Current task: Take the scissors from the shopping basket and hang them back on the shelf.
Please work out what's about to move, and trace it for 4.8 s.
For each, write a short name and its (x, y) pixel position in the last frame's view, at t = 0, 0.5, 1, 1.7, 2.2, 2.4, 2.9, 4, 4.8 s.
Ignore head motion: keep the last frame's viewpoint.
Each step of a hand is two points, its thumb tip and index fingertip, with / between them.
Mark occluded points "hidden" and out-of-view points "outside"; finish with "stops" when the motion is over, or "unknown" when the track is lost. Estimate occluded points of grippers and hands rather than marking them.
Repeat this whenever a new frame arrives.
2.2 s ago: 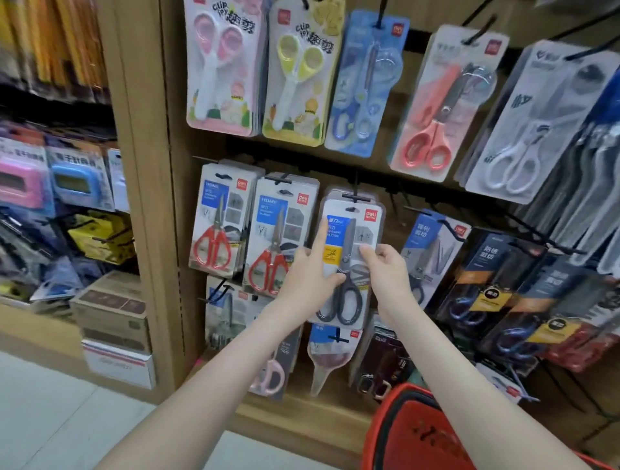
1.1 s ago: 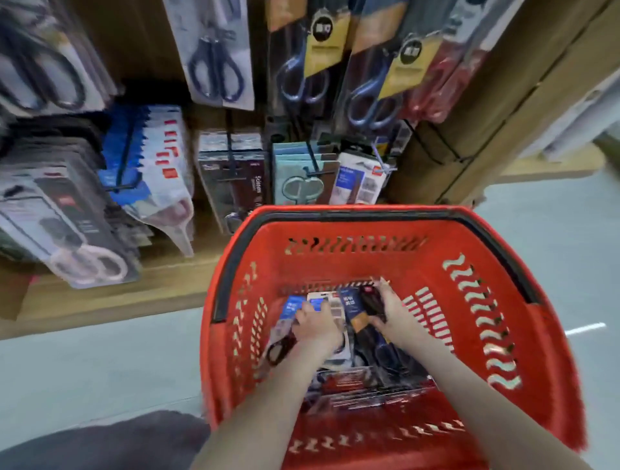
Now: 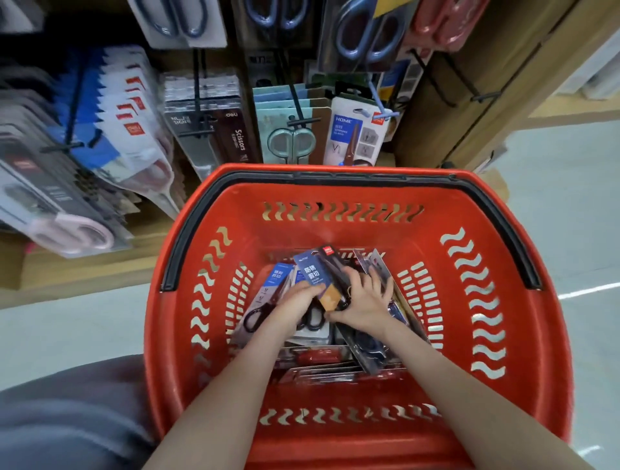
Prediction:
blue scissors in dark blue pack: (347, 305) (333, 264) (312, 82) outside outside outside outside outside outside
blue scissors in dark pack with yellow label: hidden hidden hidden hidden hidden hidden hidden (356, 314) (343, 312)
left hand: (330, 293)/(326, 292) (308, 257)/(318, 236) (243, 8)/outside outside outside outside outside (354, 272)/(339, 258) (340, 278)/(343, 269)
right hand: (324, 313)/(341, 267) (308, 272)/(341, 200) (289, 51)/outside outside outside outside outside (371, 307)/(371, 267) (352, 302)/(371, 270)

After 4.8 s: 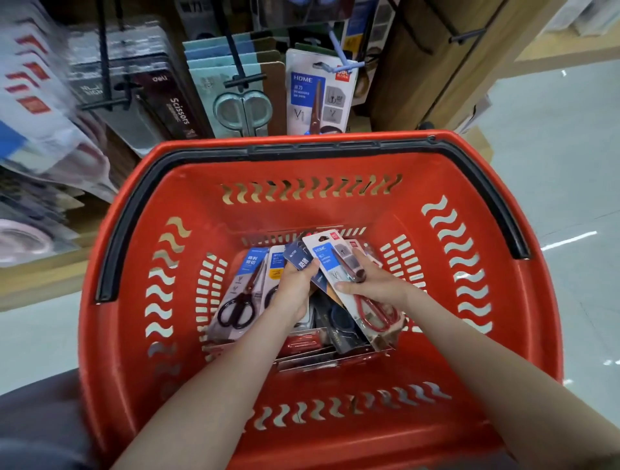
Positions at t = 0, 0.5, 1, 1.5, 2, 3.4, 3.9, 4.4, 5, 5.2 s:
blue scissors in dark pack with yellow label: (325, 296) (289, 270) (78, 300) hidden hidden outside outside outside outside outside
red scissors in white pack: (354, 286) (351, 269) (232, 219) outside outside outside stops
left hand: (318, 261)/(320, 251) (298, 240)/(305, 235) (80, 239)/(76, 198) unknown
right hand: (332, 286)/(351, 248) (319, 276)/(332, 250) (220, 215)/(201, 199) outside unknown

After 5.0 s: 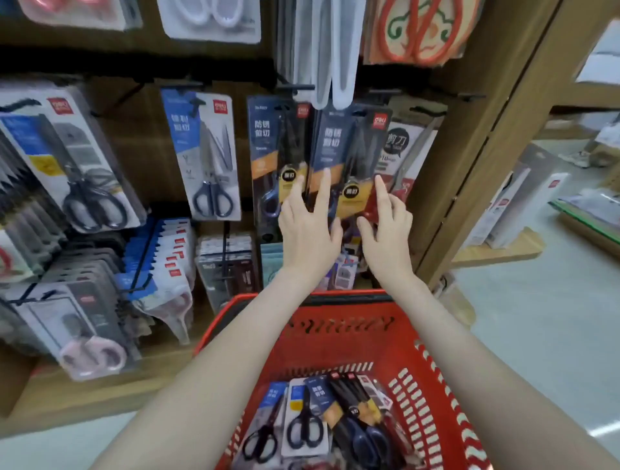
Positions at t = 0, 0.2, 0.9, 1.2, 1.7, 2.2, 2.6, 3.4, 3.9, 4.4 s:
blue scissors in dark pack with orange label: (347, 423) (347, 423) (345, 430) (352, 424) (356, 407) (349, 358) (366, 253) (352, 180) (348, 175) (348, 175)
blue scissors in dark pack with yellow label: hidden hidden hidden hidden hidden hidden (353, 414) (353, 414) (354, 425) (368, 424)
left hand: (332, 217)/(321, 172) (324, 333)/(323, 302) (322, 420)/(316, 395) (322, 416)/(307, 390) (355, 397)/(355, 388) (343, 348)/(348, 322) (356, 240)/(336, 161) (334, 196)/(323, 138) (322, 398)/(313, 370) (336, 428)/(316, 399)
right hand: (362, 214)/(378, 176) (345, 330)/(348, 312) (331, 450)/(346, 393) (350, 448)/(357, 390) (351, 438)/(357, 372) (366, 311)/(357, 310) (387, 198)/(378, 201) (373, 166)/(385, 164) (349, 404)/(368, 377) (354, 424)/(362, 382)

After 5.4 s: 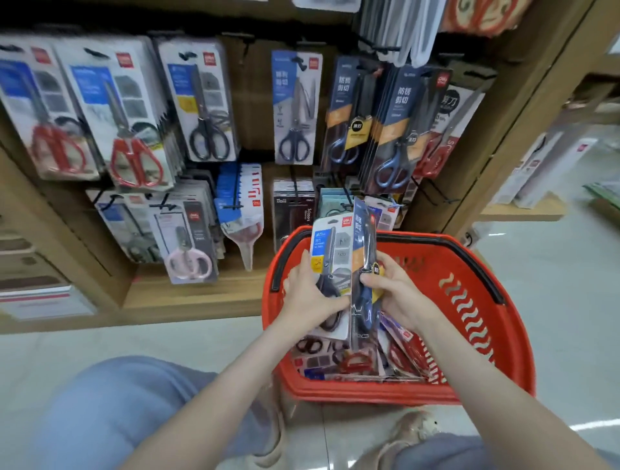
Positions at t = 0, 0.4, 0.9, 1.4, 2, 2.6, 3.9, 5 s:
blue scissors in dark pack with yellow label: (364, 271) (352, 240) (352, 169) (361, 133) (350, 120) (344, 100) stops
black scissors in white pack with yellow label: (331, 276) (292, 239) (274, 171) (292, 148) (283, 147) (310, 146) (220, 136) (192, 133)
black scissors in blue and white pack: (310, 346) (310, 346) (310, 346) (310, 346) (310, 346) (310, 346) hidden (316, 327)
left hand: (356, 295)/(322, 253) (315, 261)/(276, 204) (300, 191)/(255, 134) (319, 168)/(281, 113) (310, 161)/(276, 111) (331, 170)/(286, 118) (212, 140)/(157, 75) (338, 337)/(323, 316)
right hand: (358, 283)/(358, 257) (342, 247)/(377, 192) (345, 172)/(377, 117) (353, 140)/(380, 91) (341, 133)/(368, 86) (312, 135)/(329, 102) (206, 108)/(202, 50) (345, 321)/(368, 308)

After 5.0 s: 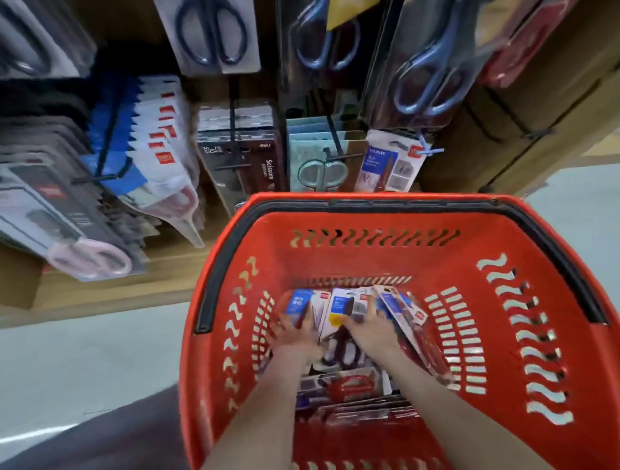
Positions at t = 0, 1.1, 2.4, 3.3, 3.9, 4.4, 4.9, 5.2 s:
black scissors in white pack with yellow label: (346, 329) (398, 321) outside outside stops
black scissors in blue and white pack: (298, 325) (320, 316) outside (84, 81) (305, 86) (280, 19) outside (208, 70)
left hand: (328, 339)/(308, 305) (351, 341)/(312, 282) unknown
right hand: (338, 316)/(370, 292) (386, 336)/(409, 271) unknown

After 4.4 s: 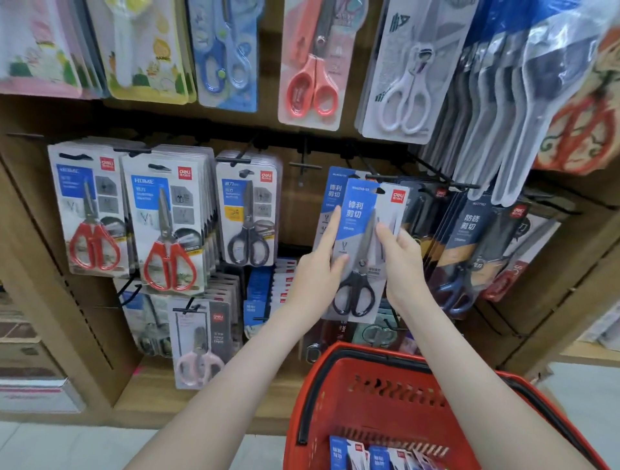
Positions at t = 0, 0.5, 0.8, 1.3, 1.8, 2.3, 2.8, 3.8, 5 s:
black scissors in blue and white pack: (366, 250) (355, 238) stops
red scissors in white pack: hidden outside outside outside outside outside (481, 468) (116, 269) (147, 153)
red scissors in white pack: hidden hidden hidden hidden hidden outside (400, 439) (2, 289) (157, 248)
left hand: (345, 252)/(334, 203) (332, 252)/(317, 213) (396, 363)/(397, 328) outside/(407, 469) outside/(379, 468) outside (394, 398)/(400, 414) outside (131, 206)/(140, 224)
right hand: (379, 225)/(368, 222) (360, 240)/(366, 238) (405, 389)/(407, 366) outside outside outside (473, 439)/(461, 427) (164, 241)/(159, 242) (170, 217)/(174, 168)

